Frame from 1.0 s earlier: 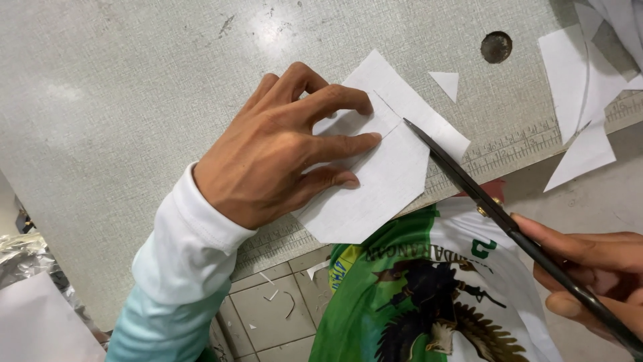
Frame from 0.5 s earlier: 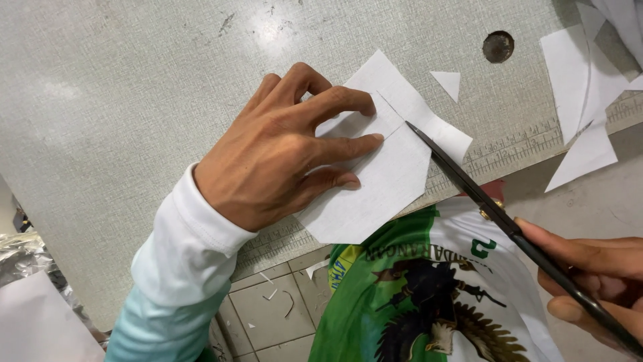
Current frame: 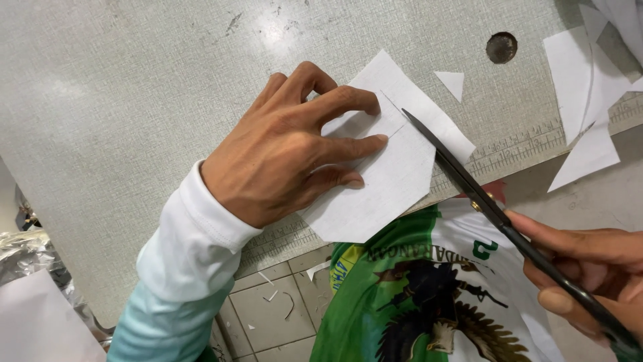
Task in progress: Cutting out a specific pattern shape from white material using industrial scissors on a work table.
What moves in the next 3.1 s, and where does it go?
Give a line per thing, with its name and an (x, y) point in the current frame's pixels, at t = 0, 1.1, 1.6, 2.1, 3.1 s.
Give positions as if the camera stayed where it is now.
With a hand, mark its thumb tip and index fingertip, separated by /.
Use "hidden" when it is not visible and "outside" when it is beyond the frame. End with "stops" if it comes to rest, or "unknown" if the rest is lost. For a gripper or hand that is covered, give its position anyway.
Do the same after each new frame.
large black scissors: (506, 227) (510, 218) (507, 221) (497, 213) (488, 209)
right hand: (540, 298)/(515, 210) (541, 284)/(513, 200) (535, 285)/(510, 204) (519, 272)/(499, 195) (504, 264)/(488, 187)

